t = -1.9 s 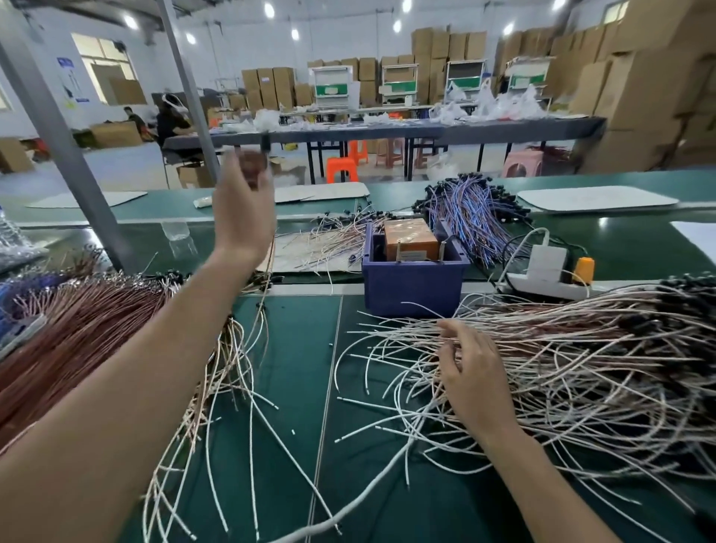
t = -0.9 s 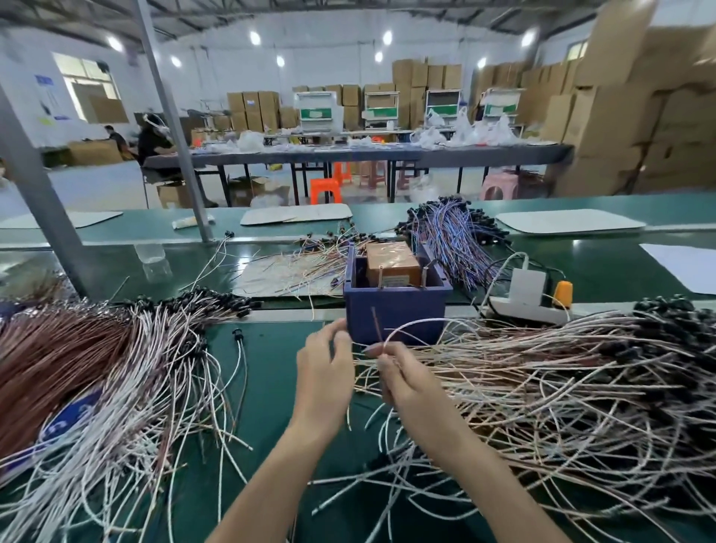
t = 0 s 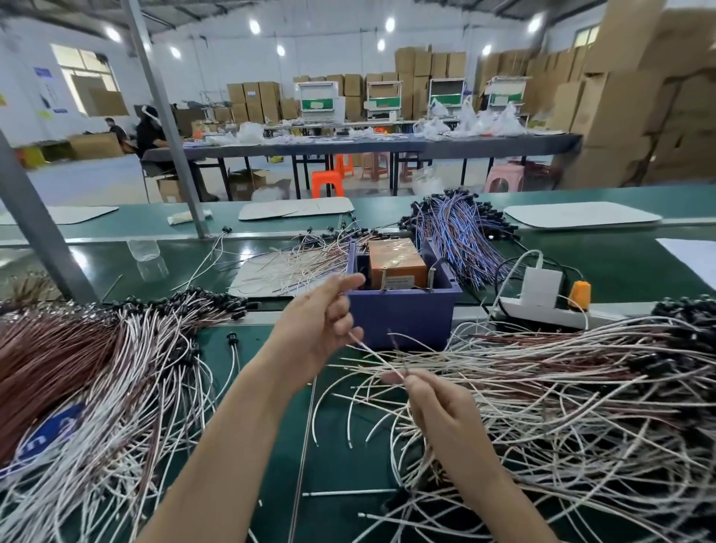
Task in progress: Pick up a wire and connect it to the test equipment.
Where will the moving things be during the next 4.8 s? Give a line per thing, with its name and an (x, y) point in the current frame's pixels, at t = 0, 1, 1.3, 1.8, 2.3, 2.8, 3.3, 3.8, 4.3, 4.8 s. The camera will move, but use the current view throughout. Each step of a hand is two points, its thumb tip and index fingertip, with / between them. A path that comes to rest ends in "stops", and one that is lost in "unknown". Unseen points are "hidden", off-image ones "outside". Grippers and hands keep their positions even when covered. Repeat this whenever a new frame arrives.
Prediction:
white and brown wire with black bulb socket: (408, 437) (400, 415) (400, 416) (400, 416) (391, 425) (519, 257) hidden hidden hidden hidden
white and brown wire with black bulb socket: (234, 378) (234, 378) (234, 378) (234, 378) (234, 378) (234, 378) (234, 378) (234, 378) (226, 379) (392, 352)
left hand: (342, 275)/(366, 285) (374, 337)/(377, 367) (370, 337)/(373, 367) (370, 336)/(373, 365) (323, 323)/(341, 348) (300, 335)/(319, 332) (307, 339)/(327, 337) (304, 343)/(322, 340) (229, 374)/(226, 371) (402, 355)/(417, 359)
right hand: (410, 374)/(381, 376) (428, 322)/(417, 312) (429, 321)/(418, 310) (428, 322)/(418, 310) (418, 326)/(400, 316) (575, 217)/(548, 200) (507, 349)/(491, 319) (395, 391)/(389, 365) (415, 378)/(403, 350) (401, 378)/(404, 330)

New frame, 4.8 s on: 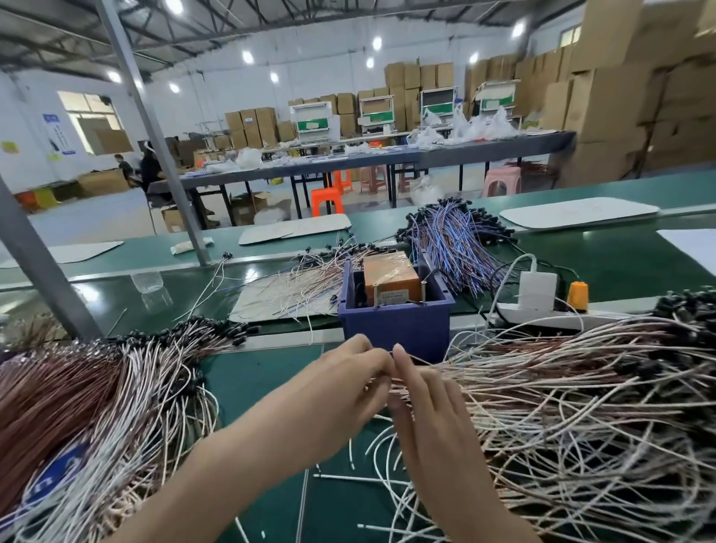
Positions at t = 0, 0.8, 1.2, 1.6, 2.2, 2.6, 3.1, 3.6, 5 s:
white and brown wire with black bulb socket: (386, 369) (416, 387) (407, 379) (434, 381) (390, 413) (359, 407) (360, 415) stops
left hand: (393, 373)/(408, 377) (405, 394)/(392, 398) (370, 357)/(377, 341) (418, 397)/(429, 398) (302, 353)/(308, 353) (255, 346)/(265, 344) (323, 321)/(335, 315) (357, 315)/(361, 301) (358, 316)/(363, 301)
right hand: (393, 397)/(393, 348) (405, 384)/(410, 401) (406, 389)/(402, 408) (426, 374)/(413, 376) (498, 343)/(485, 343) (516, 346)/(509, 320) (492, 336)/(488, 348) (502, 340)/(496, 350) (496, 339)/(490, 347)

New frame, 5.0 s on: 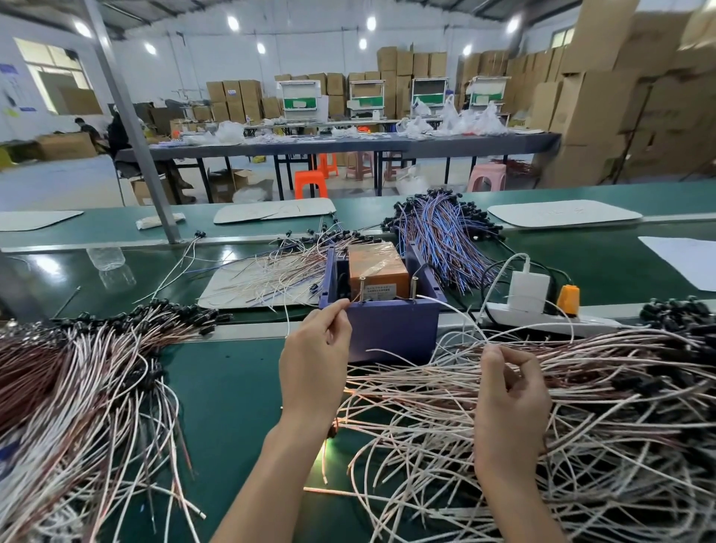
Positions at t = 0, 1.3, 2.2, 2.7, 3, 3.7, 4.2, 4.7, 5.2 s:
white and brown wire with black bulb socket: (345, 425) (453, 385) hidden hidden hidden hidden hidden hidden hidden
white and brown wire with black bulb socket: hidden hidden (160, 413) (291, 408) (353, 374) (419, 411) (404, 442) (407, 446) (410, 450)
left hand: (341, 312)/(347, 295) (438, 388)/(462, 400) (170, 350)/(159, 371) (358, 336)/(363, 331) (333, 363)/(334, 370) (305, 305)/(330, 308) (343, 355)/(345, 392) (356, 361)/(352, 399) (366, 362)/(370, 400)
right hand: (492, 346)/(486, 355) (445, 349)/(447, 354) (430, 364)/(413, 344) (359, 352)/(348, 293) (384, 377)/(368, 376) (413, 363)/(397, 372) (440, 340)/(426, 336) (438, 337)/(426, 324) (438, 335)/(428, 325)

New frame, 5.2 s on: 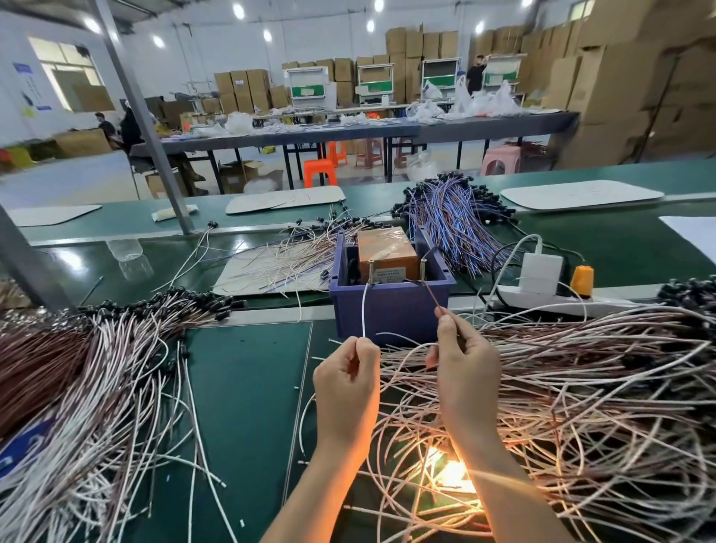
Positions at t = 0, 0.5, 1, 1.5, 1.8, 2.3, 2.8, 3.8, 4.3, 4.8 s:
white and brown wire with black bulb socket: (420, 425) (419, 427) (414, 346) (523, 321) hidden hidden hidden hidden hidden hidden
white and brown wire with black bulb socket: hidden hidden hidden hidden hidden (135, 371) (169, 347) (288, 299) (418, 302) (444, 331)
left hand: (375, 342)/(380, 378) (375, 342)/(378, 378) (313, 334)/(341, 348) (318, 327)/(346, 339) (241, 314)/(242, 324) (143, 340)/(146, 352) (193, 267)/(217, 274) (256, 331)/(265, 333) (311, 261)/(321, 276) (387, 289)/(410, 312)
right hand: (447, 316)/(437, 306) (447, 316)/(435, 306) (439, 303)/(431, 343) (584, 309)/(585, 311) (436, 338)/(427, 318) (412, 378)/(404, 350) (319, 362)/(317, 336) (356, 246)/(336, 248) (550, 222)/(546, 245) (520, 281)/(517, 308)

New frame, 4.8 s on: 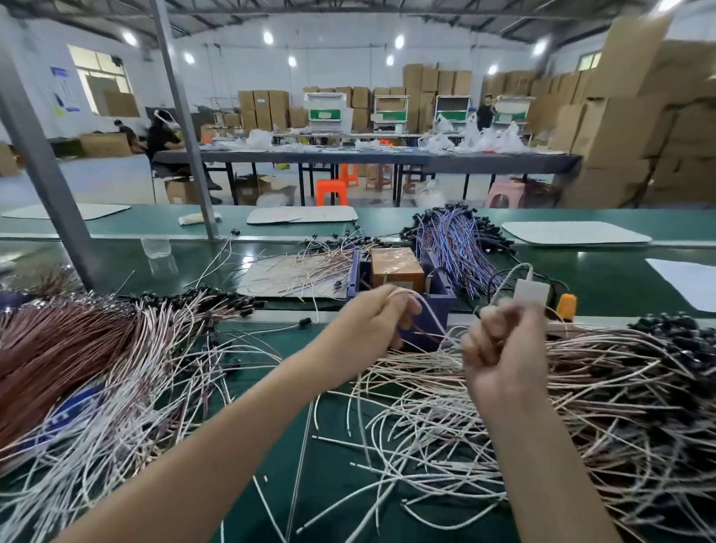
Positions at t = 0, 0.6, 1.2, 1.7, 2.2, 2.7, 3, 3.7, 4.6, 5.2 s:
white and brown wire with black bulb socket: (444, 330) (412, 336) (401, 341) (398, 355) (402, 354) (405, 355) (406, 353) (405, 350) (403, 347) (534, 335)
left hand: (401, 293)/(418, 313) (367, 289)/(346, 267) (326, 298)/(324, 279) (365, 317)/(369, 318) (372, 314)/(374, 316) (379, 315)/(380, 316) (380, 314)/(381, 316) (380, 315)/(379, 315) (370, 312)/(372, 313) (382, 332)/(389, 323)
right hand: (507, 295)/(502, 314) (429, 322)/(417, 347) (442, 315)/(429, 322) (435, 321)/(425, 335) (436, 320)/(426, 328) (435, 318)/(425, 326) (432, 314)/(423, 321) (432, 312)/(426, 327) (433, 312)/(423, 319) (625, 259)/(627, 259)

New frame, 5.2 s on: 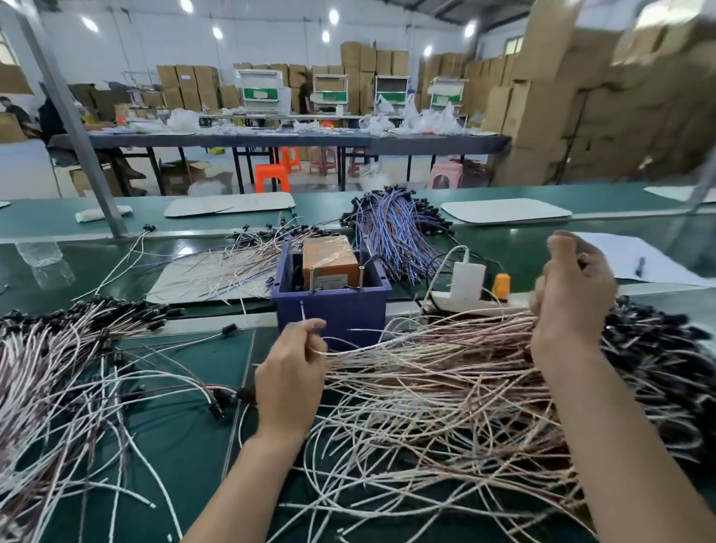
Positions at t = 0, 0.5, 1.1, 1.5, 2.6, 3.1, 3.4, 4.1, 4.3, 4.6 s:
white and brown wire with black bulb socket: hidden hidden (180, 342) (186, 363) (332, 312) (355, 279) (350, 333) (349, 344) (347, 348) (334, 358)
left hand: (312, 335)/(320, 324) (249, 338)/(254, 317) (164, 335)/(168, 333) (158, 339)/(167, 352) (210, 346)/(215, 354) (288, 321)/(337, 368) (327, 295)/(343, 325) (245, 299)/(268, 277) (272, 313)/(290, 309) (222, 298)/(217, 285)
right hand: (554, 238)/(556, 238) (513, 258)/(522, 239) (305, 370)/(294, 341) (210, 413)/(228, 369) (415, 231)/(391, 233) (463, 282)/(481, 319) (373, 318)/(351, 321) (376, 338)/(355, 347) (397, 317)/(380, 315) (399, 313)/(382, 310)

